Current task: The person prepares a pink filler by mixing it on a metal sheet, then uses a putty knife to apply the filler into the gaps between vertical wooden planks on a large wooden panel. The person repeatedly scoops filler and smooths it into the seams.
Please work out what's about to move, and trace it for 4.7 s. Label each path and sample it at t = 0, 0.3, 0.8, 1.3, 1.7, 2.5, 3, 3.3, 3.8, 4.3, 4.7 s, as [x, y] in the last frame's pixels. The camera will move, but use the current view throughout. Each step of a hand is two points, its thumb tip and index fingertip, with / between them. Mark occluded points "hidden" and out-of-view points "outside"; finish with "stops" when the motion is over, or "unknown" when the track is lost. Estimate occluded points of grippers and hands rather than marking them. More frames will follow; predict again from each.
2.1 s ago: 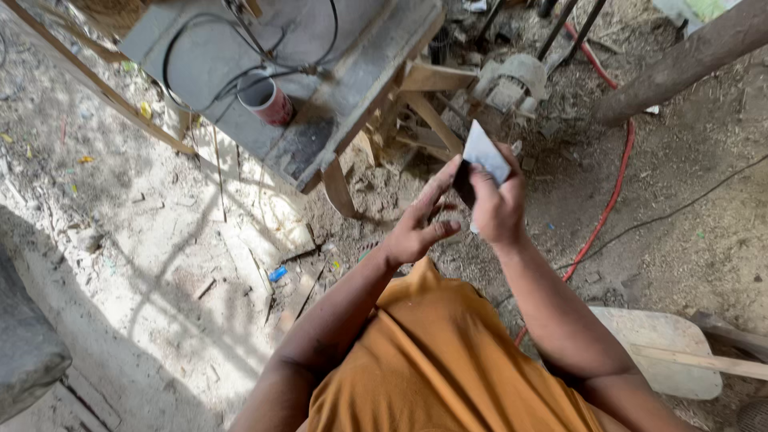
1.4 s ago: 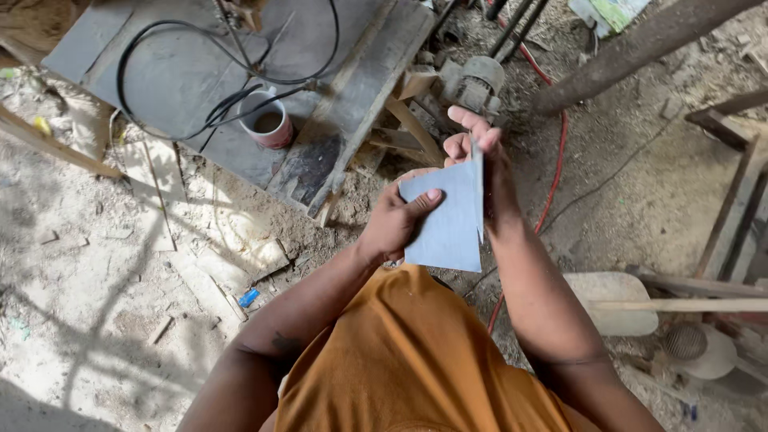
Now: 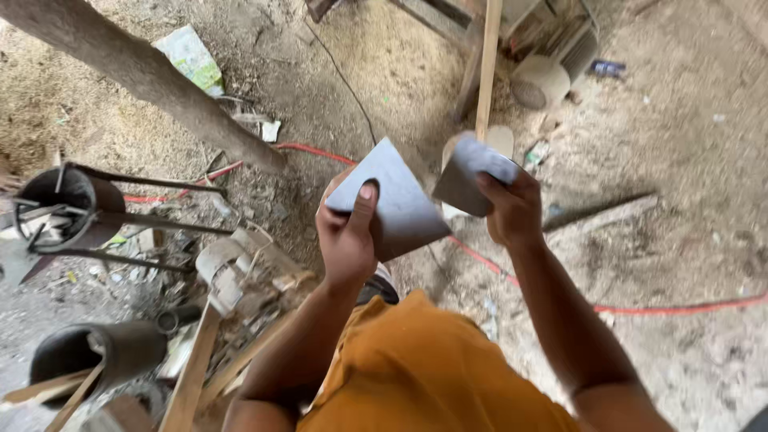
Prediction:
thin grey metal scraper sheet: [391, 202] [342, 103] outside outside outside outside outside outside outside outside outside
thin dark grey metal scraper sheet: [474, 175] [411, 124] outside outside outside outside outside outside outside outside outside
left hand: [370, 190]/[373, 188] [315, 90]/[313, 82] outside outside outside outside outside outside outside outside outside
right hand: [481, 174]/[482, 161] [406, 143]/[398, 116] outside outside outside outside outside outside outside outside outside

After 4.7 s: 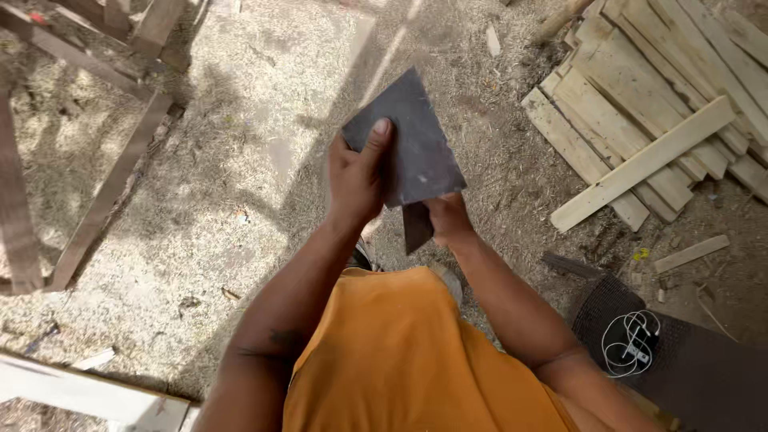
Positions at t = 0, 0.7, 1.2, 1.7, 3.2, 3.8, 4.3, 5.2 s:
thin grey metal scraper sheet: [408, 142] outside outside hidden outside outside outside outside
thin dark grey metal scraper sheet: [416, 226] outside outside outside outside outside outside outside
left hand: [388, 142]/[382, 142] outside outside outside outside outside outside outside
right hand: [426, 189]/[421, 165] outside outside outside outside outside outside outside

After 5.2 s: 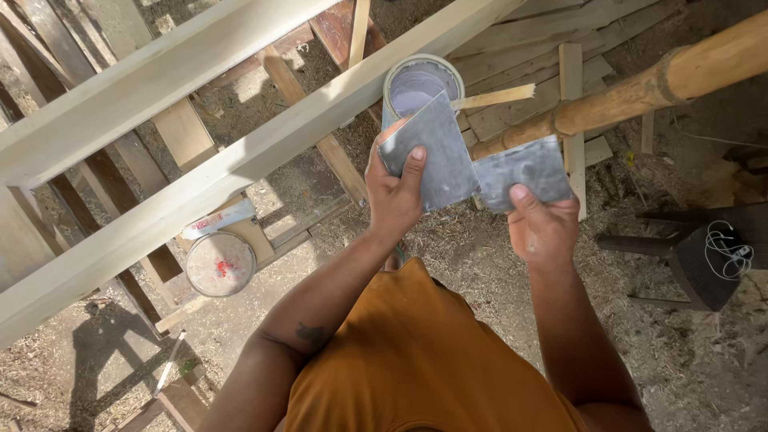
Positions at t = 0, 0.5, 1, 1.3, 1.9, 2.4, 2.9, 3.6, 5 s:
thin grey metal scraper sheet: [432, 156] [444, 176] [379, 236] [416, 212] [334, 201] [328, 216] [347, 175] stops
thin dark grey metal scraper sheet: [523, 175] [465, 211] [483, 248] [476, 233] [508, 196] [525, 187] [446, 212] [357, 202] [359, 183]
white tube of red hardener: [218, 220] [218, 220] [218, 220] [218, 220] [218, 220] [218, 220] [218, 220] [218, 220] [240, 221]
left hand: [420, 150]/[410, 125] [442, 180]/[441, 150] [370, 224]/[372, 215] [395, 195]/[398, 189] [309, 177]/[320, 203] [292, 206]/[314, 213] [322, 200]/[328, 206] [346, 204]/[342, 220] [254, 227]/[251, 212]
right hand: [518, 191]/[518, 178] [456, 227]/[455, 195] [479, 226]/[463, 216] [441, 186]/[441, 195] [477, 149]/[497, 121] [488, 151]/[487, 155] [425, 177]/[425, 189] [351, 174]/[349, 170] [365, 168]/[361, 165]

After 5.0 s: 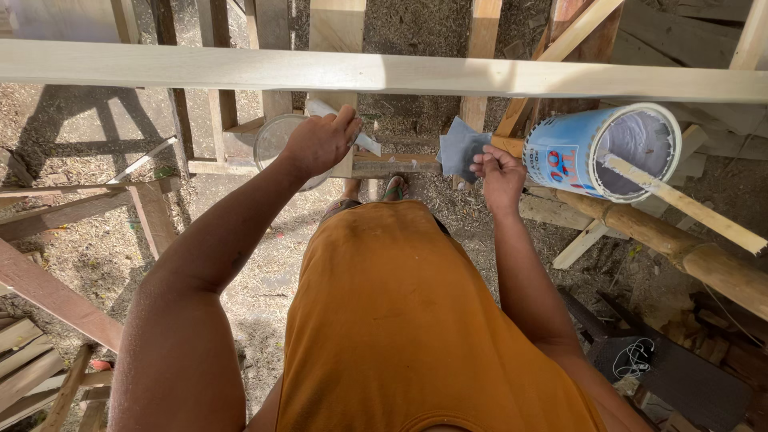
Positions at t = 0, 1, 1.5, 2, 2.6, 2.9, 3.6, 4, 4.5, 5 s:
white tube of red hardener: [343, 127] [328, 175] [318, 168] [306, 168] [300, 169] [298, 169] [301, 178] [302, 175] [311, 169] [305, 171]
left hand: [347, 137]/[353, 117] [317, 154]/[336, 166] [316, 149]/[335, 168] [310, 150]/[329, 158] [311, 152]/[330, 159] [311, 152]/[329, 160] [313, 158]/[328, 168] [309, 158]/[324, 172] [321, 150]/[341, 168] [314, 152]/[333, 165]
right hand: [484, 151]/[482, 144] [323, 157]/[347, 170] [324, 155]/[353, 170] [309, 152]/[335, 168] [302, 158]/[327, 170] [303, 157]/[326, 171] [308, 163]/[332, 181] [311, 158]/[334, 180] [313, 153]/[340, 163] [301, 152]/[332, 165]

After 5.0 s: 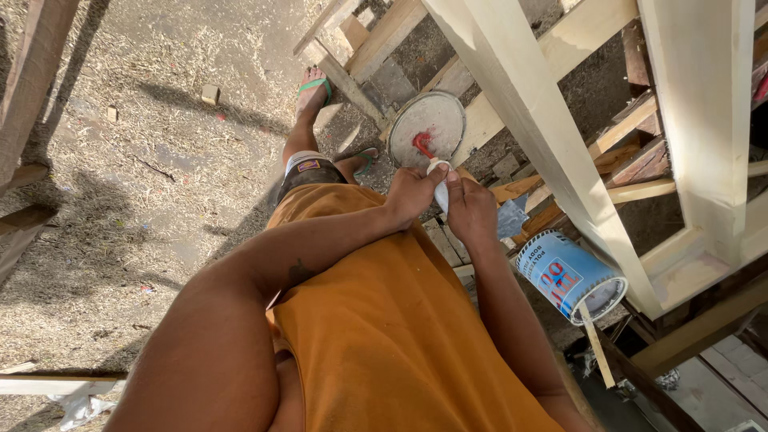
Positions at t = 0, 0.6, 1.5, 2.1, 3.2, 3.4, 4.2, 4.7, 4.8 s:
thin grey metal scraper sheet: [511, 216] [511, 216] [511, 216] [511, 216] [511, 216] [511, 216] [503, 208] [495, 274] [484, 295]
thin dark grey metal scraper sheet: [510, 221] [510, 221] [510, 221] [510, 221] [510, 221] [510, 221] [499, 215] [494, 279] [483, 300]
white tube of red hardener: [440, 186] [447, 195] [456, 201] [440, 201] [474, 131] [475, 124] [491, 138] [502, 147] [502, 147]
left hand: [443, 165]/[442, 184] [450, 176]/[443, 202] [383, 175]/[380, 189] [336, 203]/[334, 188] [352, 352]/[383, 319] [361, 341]/[382, 308] [432, 320]/[434, 300] [521, 343]/[553, 314] [526, 340]/[564, 317]
right hand: [451, 170]/[453, 191] [460, 183]/[463, 202] [466, 180]/[460, 194] [447, 181]/[448, 191] [467, 151]/[499, 124] [474, 144]/[500, 125] [506, 226]/[525, 233] [512, 288]/[519, 281] [503, 301]/[507, 295]

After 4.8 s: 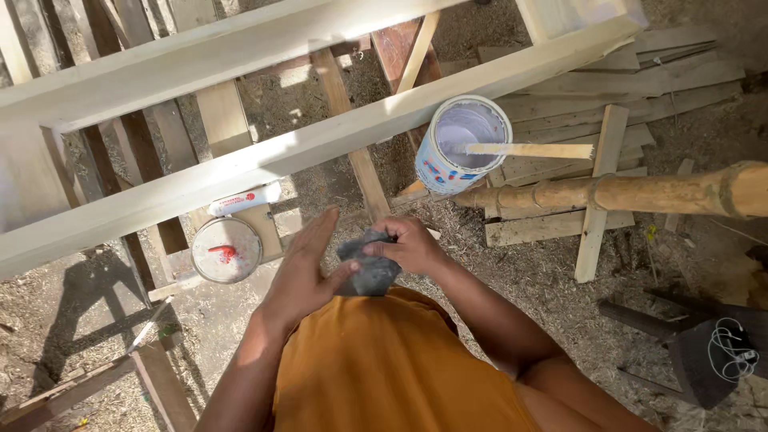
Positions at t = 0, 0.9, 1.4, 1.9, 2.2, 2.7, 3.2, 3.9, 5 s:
thin grey metal scraper sheet: [367, 264] [459, 365] outside outside outside outside outside outside outside
thin dark grey metal scraper sheet: [370, 268] [381, 280] outside hidden hidden hidden hidden hidden outside
left hand: [351, 264]/[338, 217] [369, 252]/[381, 255] outside/[610, 430] outside outside/[599, 418] outside outside/[577, 429] outside/[570, 427] outside
right hand: [371, 252]/[373, 243] [488, 368]/[481, 354] outside outside outside outside outside outside outside

